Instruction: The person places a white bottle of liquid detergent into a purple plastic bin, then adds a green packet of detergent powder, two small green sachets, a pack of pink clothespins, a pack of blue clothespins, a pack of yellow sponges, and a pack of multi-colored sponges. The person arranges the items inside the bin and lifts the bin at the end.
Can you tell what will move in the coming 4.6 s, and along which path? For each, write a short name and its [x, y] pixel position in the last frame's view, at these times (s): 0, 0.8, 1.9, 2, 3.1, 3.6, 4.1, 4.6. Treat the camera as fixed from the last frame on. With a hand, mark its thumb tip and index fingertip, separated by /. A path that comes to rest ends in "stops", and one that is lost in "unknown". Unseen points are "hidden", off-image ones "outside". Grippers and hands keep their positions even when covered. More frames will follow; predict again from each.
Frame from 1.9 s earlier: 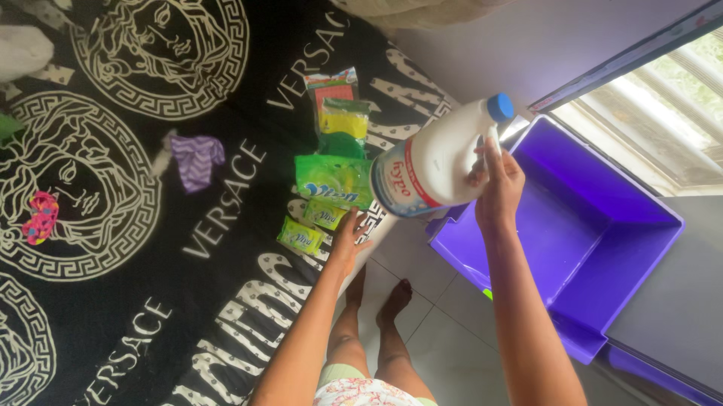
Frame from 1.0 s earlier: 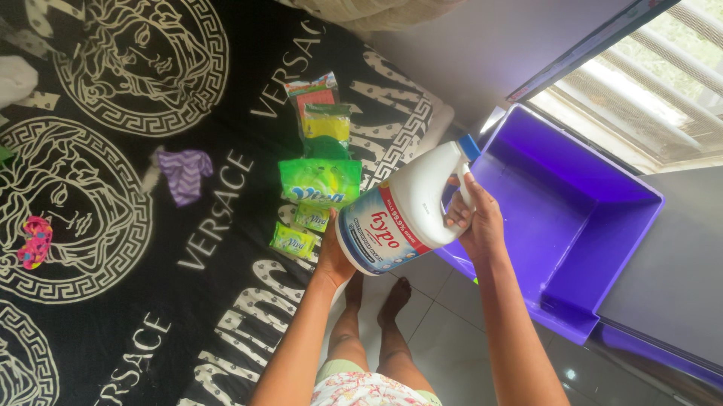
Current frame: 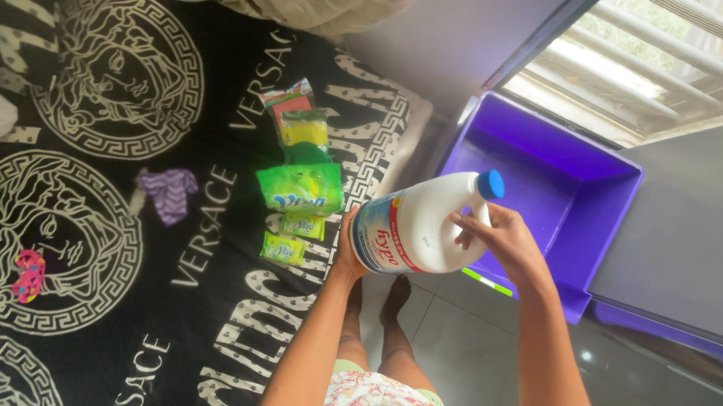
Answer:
white Hypo bottle with blue cap: [420, 226] [522, 226] [452, 212] [452, 213] [453, 212] [458, 211] [448, 221] [448, 221]
left hand: [353, 207]/[382, 207] [404, 213]/[383, 199] [412, 228]/[399, 222] [413, 228]/[400, 222] [417, 226]/[404, 216] [409, 222]/[403, 211] [288, 205]/[291, 196] [253, 211]/[230, 191]
right hand: [453, 218]/[455, 223] [551, 232]/[565, 229] [457, 211]/[468, 208] [456, 214]/[465, 207] [459, 215]/[471, 203] [467, 217]/[476, 193] [397, 215]/[394, 196] [324, 205]/[331, 184]

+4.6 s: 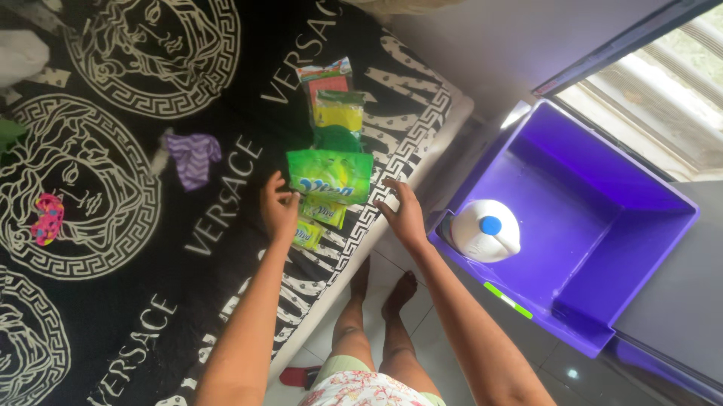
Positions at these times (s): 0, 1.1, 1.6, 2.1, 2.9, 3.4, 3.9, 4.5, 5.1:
large green Viva detergent powder packet: [330, 177] [334, 184] [357, 176] [428, 174] [517, 203] [541, 238] [561, 249] [628, 294] [613, 298]
left hand: [299, 197]/[280, 172] [306, 261]/[305, 249] [315, 242]/[310, 226] [375, 206]/[354, 174] [462, 227]/[453, 204] [484, 262]/[474, 228] [499, 270]/[490, 238] [558, 294]/[544, 256] [604, 271]/[588, 235]
right hand: [375, 203]/[385, 182] [357, 203]/[356, 199] [380, 190]/[379, 189] [460, 191]/[450, 191] [574, 229]/[560, 221] [584, 267]/[566, 259] [606, 277]/[593, 271] [671, 326]/[659, 317] [642, 326]/[628, 319]

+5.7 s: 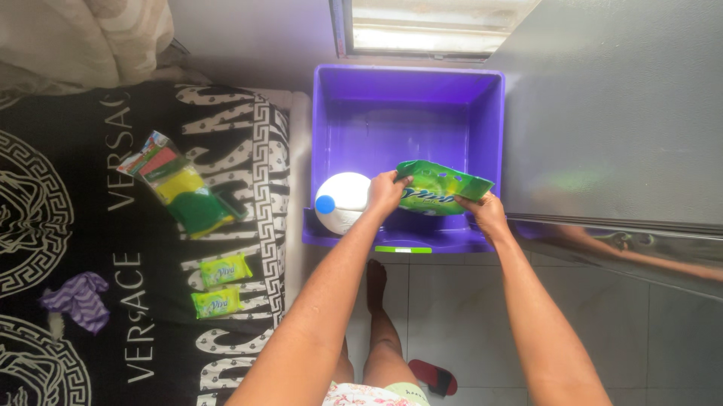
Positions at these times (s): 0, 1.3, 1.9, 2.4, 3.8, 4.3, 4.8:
large green Viva detergent powder packet: [441, 188] [430, 196] [422, 207] [419, 210] [423, 216] [426, 222] [419, 220]
left hand: [411, 177]/[404, 177] [403, 182]/[395, 173] [399, 203]/[389, 194] [394, 192]/[386, 188] [407, 208]/[409, 208] [405, 207]/[405, 211] [405, 210]/[405, 213]
right hand: [457, 199]/[458, 190] [456, 213]/[461, 193] [457, 215]/[455, 208] [453, 207]/[449, 209] [442, 220]/[445, 214] [449, 217]/[447, 212] [422, 223]/[423, 209]

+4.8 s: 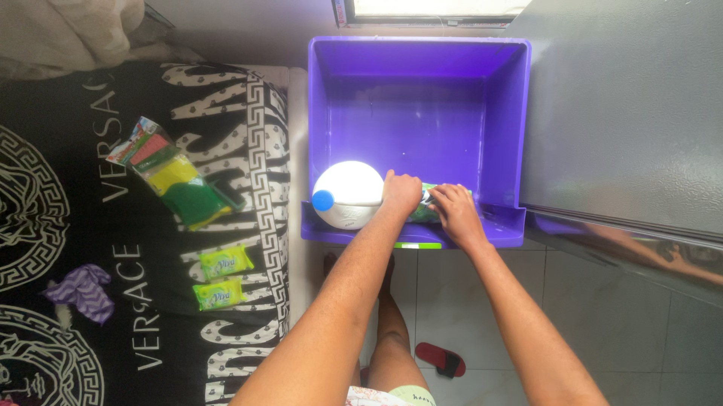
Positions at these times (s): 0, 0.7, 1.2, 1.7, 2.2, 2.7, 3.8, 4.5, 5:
large green Viva detergent powder packet: [428, 202] [429, 201] [423, 206] [422, 205] [422, 201] [423, 201] [415, 197] [410, 198] [416, 197]
left hand: [413, 191]/[413, 193] [425, 223]/[420, 192] [427, 265]/[411, 196] [415, 252]/[413, 197] [420, 249]/[413, 194] [419, 250]/[414, 194] [437, 236]/[401, 193] [425, 240]/[399, 204] [384, 267]/[379, 250]
right hand: [432, 206]/[432, 191] [444, 206]/[432, 192] [446, 217]/[437, 184] [454, 207]/[441, 182] [455, 203]/[437, 180] [457, 206]/[442, 180] [432, 216]/[425, 181] [429, 216]/[421, 179] [425, 215]/[417, 186]

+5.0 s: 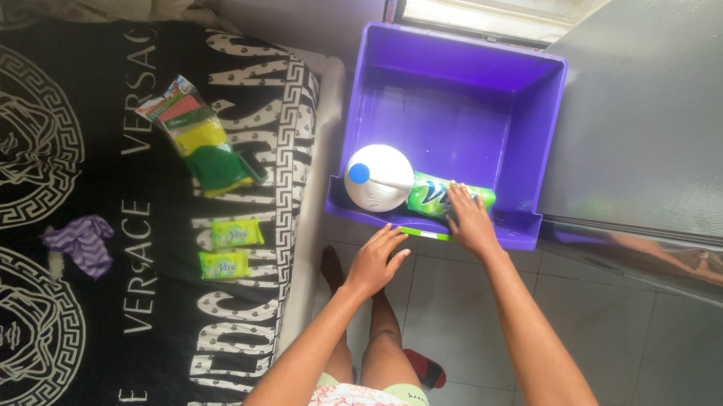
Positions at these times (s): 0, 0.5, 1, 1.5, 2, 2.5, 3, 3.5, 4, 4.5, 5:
large green Viva detergent powder packet: [444, 197] [441, 199] [448, 208] [448, 203] [454, 210] [454, 211] [450, 209] [447, 211] [448, 211] [447, 211] [449, 205]
left hand: [406, 253]/[403, 237] [383, 262]/[385, 252] [307, 277]/[309, 271] [419, 252]/[419, 247] [435, 193]/[440, 180] [434, 198]/[435, 191] [437, 199]/[435, 192] [436, 201]/[434, 198] [435, 201]/[433, 199] [441, 203]/[434, 199] [434, 203]/[434, 204]
right hand: [448, 217]/[448, 187] [446, 212]/[447, 183] [457, 203]/[459, 181] [470, 205]/[475, 185] [466, 209]/[473, 191] [472, 205]/[476, 202] [455, 216]/[457, 209] [456, 207]/[462, 203] [451, 224]/[454, 204] [464, 220]/[450, 206] [468, 211]/[460, 197]

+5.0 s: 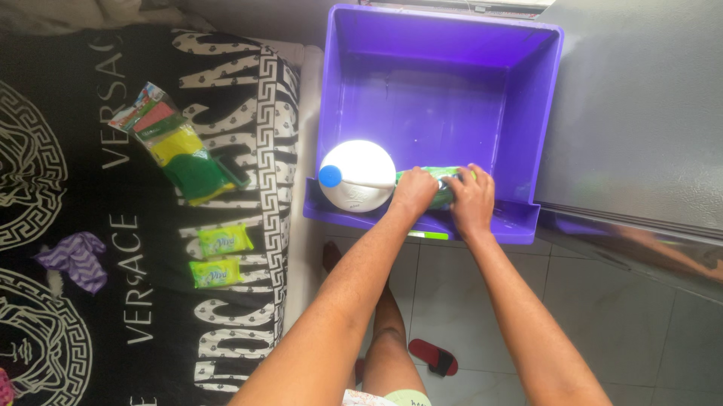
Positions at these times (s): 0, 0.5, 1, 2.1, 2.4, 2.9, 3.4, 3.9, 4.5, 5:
large green Viva detergent powder packet: [438, 187] [443, 159] [427, 174] [425, 183] [426, 184] [429, 184] [426, 190] [423, 192] [401, 234] [401, 234]
left hand: [424, 187]/[424, 188] [438, 184]/[437, 186] [459, 209]/[454, 201] [420, 229]/[415, 195] [423, 230]/[411, 202] [428, 230]/[414, 205] [424, 250]/[404, 215] [396, 262]/[375, 231] [281, 323]/[254, 308] [264, 351]/[239, 340]
right hand: [458, 191]/[448, 178] [444, 167]/[470, 175] [448, 185]/[439, 163] [435, 203]/[423, 176] [434, 203]/[424, 175] [432, 200]/[421, 175] [433, 209]/[422, 169] [430, 213]/[420, 176] [311, 275]/[291, 260] [253, 289]/[236, 279]

